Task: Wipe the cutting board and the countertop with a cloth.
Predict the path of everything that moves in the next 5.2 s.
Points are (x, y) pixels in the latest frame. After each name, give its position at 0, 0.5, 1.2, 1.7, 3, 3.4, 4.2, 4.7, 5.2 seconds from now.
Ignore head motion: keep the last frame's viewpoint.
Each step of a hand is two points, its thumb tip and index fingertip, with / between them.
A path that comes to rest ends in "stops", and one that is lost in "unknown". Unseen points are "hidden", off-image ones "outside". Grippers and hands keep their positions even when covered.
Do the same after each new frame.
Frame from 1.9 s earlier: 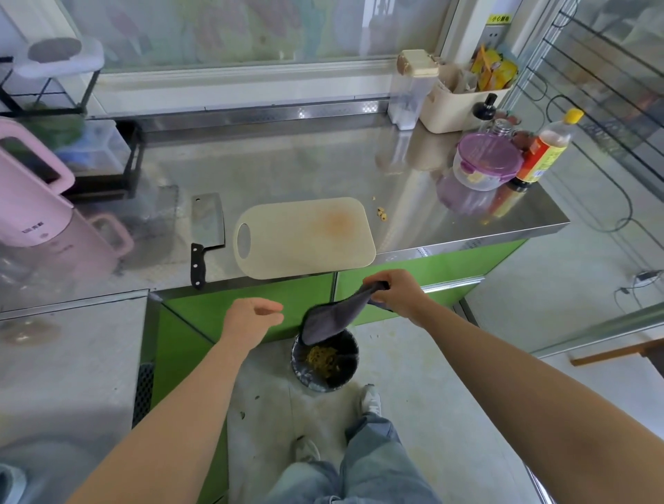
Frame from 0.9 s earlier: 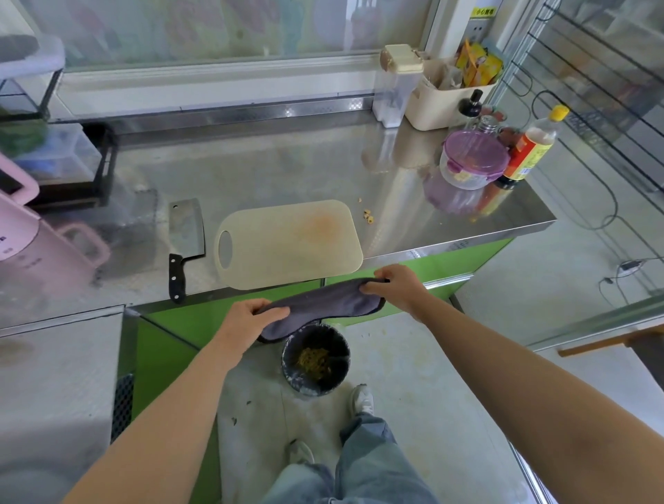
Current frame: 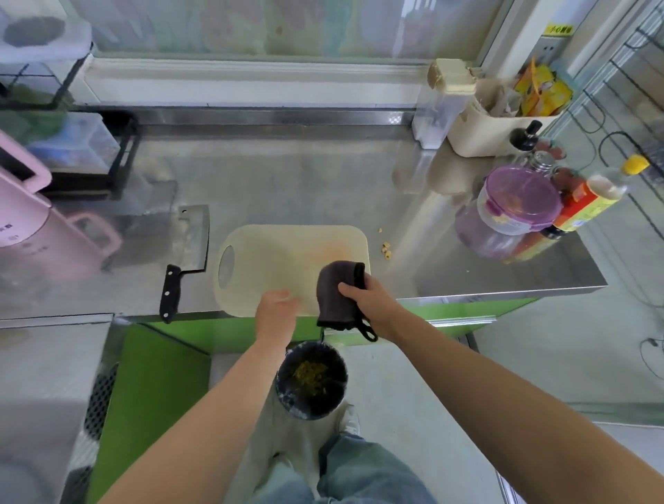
dark grey and red cloth: (339, 295) (336, 280) (326, 249) (321, 253) (344, 261) (330, 247) (277, 279) (273, 291) (300, 318)
left hand: (298, 298)/(293, 293) (323, 270)/(329, 271) (286, 310)/(276, 264) (287, 307)/(272, 264) (284, 312)/(265, 266) (274, 313)/(260, 271) (275, 315)/(233, 263) (246, 315)/(242, 267) (244, 315)/(241, 268)
right hand: (339, 286)/(337, 275) (327, 273)/(330, 279) (339, 255)/(327, 248) (332, 255)/(319, 248) (352, 267)/(346, 255) (339, 248)/(331, 239) (299, 278)/(280, 281) (297, 284)/(276, 294) (311, 307)/(299, 319)

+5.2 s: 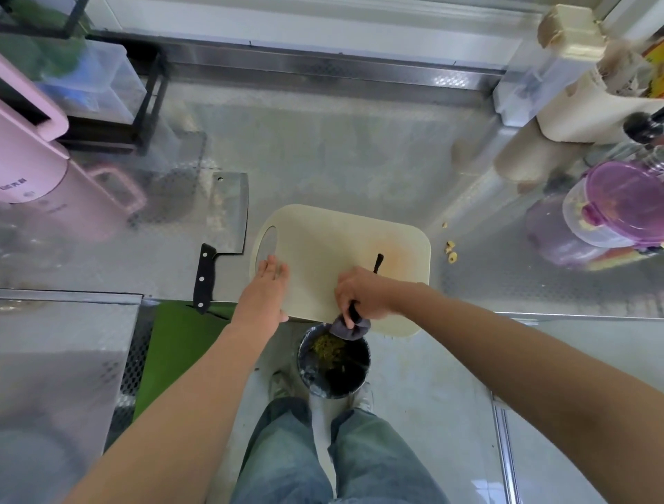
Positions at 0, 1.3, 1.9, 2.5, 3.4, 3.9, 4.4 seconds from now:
dark grey and red cloth: (350, 324) (361, 323) (381, 322) (397, 262) (368, 357) (381, 301) (399, 274)
left hand: (285, 310)/(283, 256) (328, 317)/(322, 264) stops
right hand: (362, 313)/(349, 326) (381, 313)/(363, 314) (402, 324)/(381, 316) (413, 267)/(403, 247) (378, 338)/(362, 344) (400, 301)/(382, 294) (412, 290)/(397, 268)

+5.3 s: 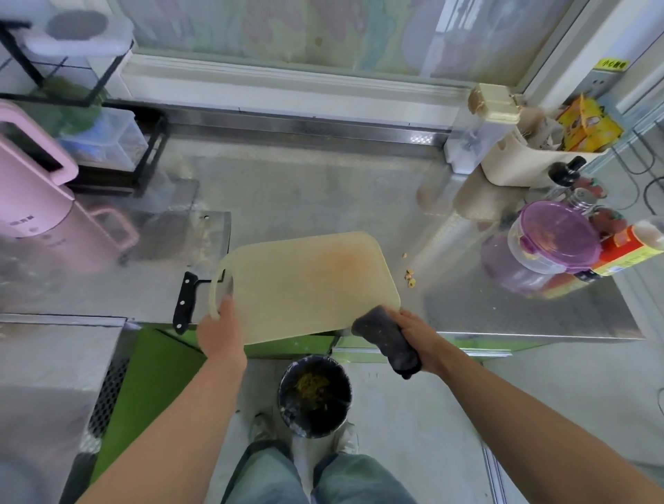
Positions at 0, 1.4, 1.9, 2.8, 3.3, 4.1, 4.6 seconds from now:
dark grey and red cloth: (386, 339) (351, 315) (516, 301) (462, 298) (477, 300) (504, 255) (480, 262)
cream plastic cutting board: (307, 287) (203, 250) stops
left hand: (228, 299)/(227, 315) (294, 304)/(295, 307) (406, 310)/(379, 282) (426, 322)/(380, 281) (431, 317)/(388, 275) (482, 314)/(460, 268) (483, 312)/(461, 265)
right hand: (379, 305)/(373, 319) (356, 309)/(353, 297) (529, 302)/(535, 283) (481, 311)/(464, 288) (494, 307)/(487, 286) (516, 262)/(516, 244) (501, 267)/(480, 254)

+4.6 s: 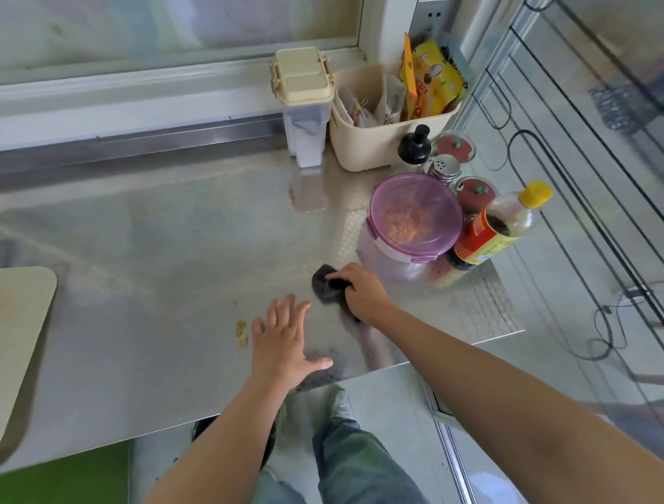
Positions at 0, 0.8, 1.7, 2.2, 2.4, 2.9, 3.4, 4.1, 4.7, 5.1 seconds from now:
dark grey and red cloth: (331, 285) (424, 291) (334, 304) (288, 313) (318, 306) (294, 315) (289, 328) (447, 296) (402, 309) (395, 319)
left hand: (333, 354)/(305, 298) (350, 351)/(305, 294) (260, 344)/(229, 313) (227, 344)/(194, 328) (226, 345)/(194, 329) (223, 349)/(196, 330) (226, 350)/(197, 332) (350, 378)/(327, 319) (343, 382)/(320, 327) (348, 376)/(327, 319)
right hand: (355, 287)/(332, 273) (435, 314)/(431, 284) (348, 324)/(341, 293) (309, 331)/(289, 306) (333, 314)/(328, 288) (306, 338)/(296, 307) (305, 351)/(292, 318) (448, 318)/(456, 280) (408, 340)/(404, 300) (400, 357)/(403, 314)

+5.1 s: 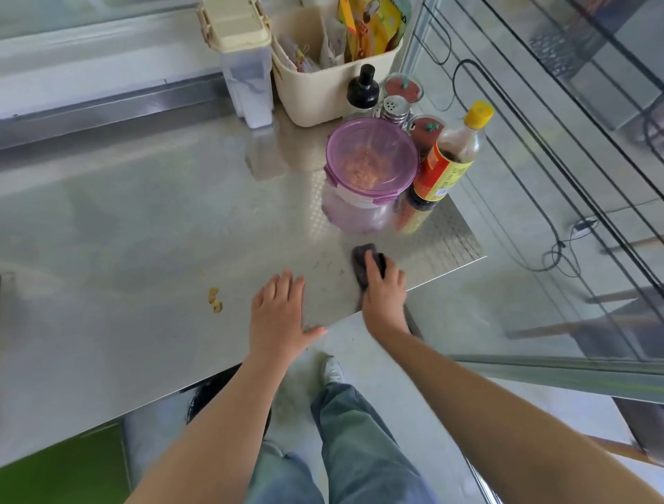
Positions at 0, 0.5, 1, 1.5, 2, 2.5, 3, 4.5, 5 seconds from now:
dark grey and red cloth: (366, 264) (299, 287) (245, 292) (205, 260) (250, 271) (200, 330) (175, 318) (111, 395) (119, 385)
yellow food crumbs: (215, 299) (215, 299) (215, 299) (215, 299) (215, 299) (192, 339) (186, 342) hidden hidden
left hand: (328, 322)/(300, 272) (249, 356)/(168, 310) (209, 370)/(143, 322) (192, 369)/(135, 323) (181, 385)/(117, 342) (135, 403)/(101, 361) (98, 418)/(67, 377) (29, 446)/(35, 397) (26, 446)/(34, 397)
right hand: (376, 299)/(374, 257) (306, 318)/(305, 274) (259, 317)/(254, 274) (226, 274)/(203, 244) (267, 289)/(251, 253) (214, 354)/(208, 310) (195, 340)/(178, 299) (141, 408)/(104, 382) (150, 401)/(114, 374)

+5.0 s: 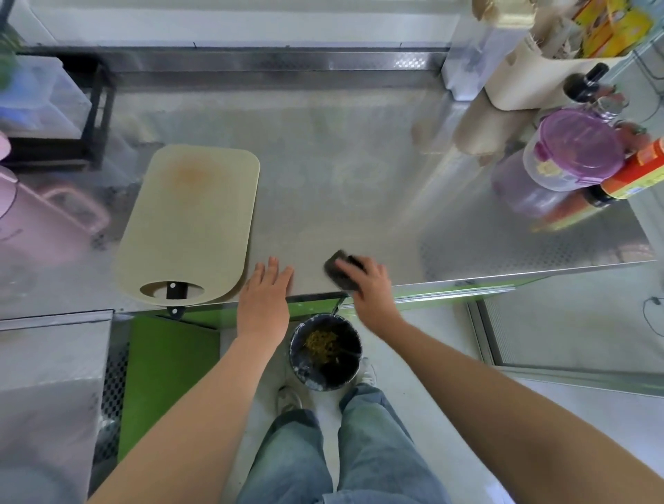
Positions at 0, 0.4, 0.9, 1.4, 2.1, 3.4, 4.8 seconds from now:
dark grey and red cloth: (342, 269) (385, 265) (313, 324) (303, 308) (305, 330) (394, 384) (359, 377)
left hand: (276, 291)/(287, 256) (274, 295)/(285, 260) (257, 297)/(267, 272) (250, 307)/(262, 275) (287, 319)/(293, 337) (370, 383)/(331, 330) (327, 395)/(320, 388)
right hand: (363, 289)/(340, 260) (393, 291)/(393, 252) (328, 334)/(315, 309) (319, 320)/(303, 298) (308, 341)/(299, 313) (373, 347)/(376, 355) (369, 356)/(365, 354)

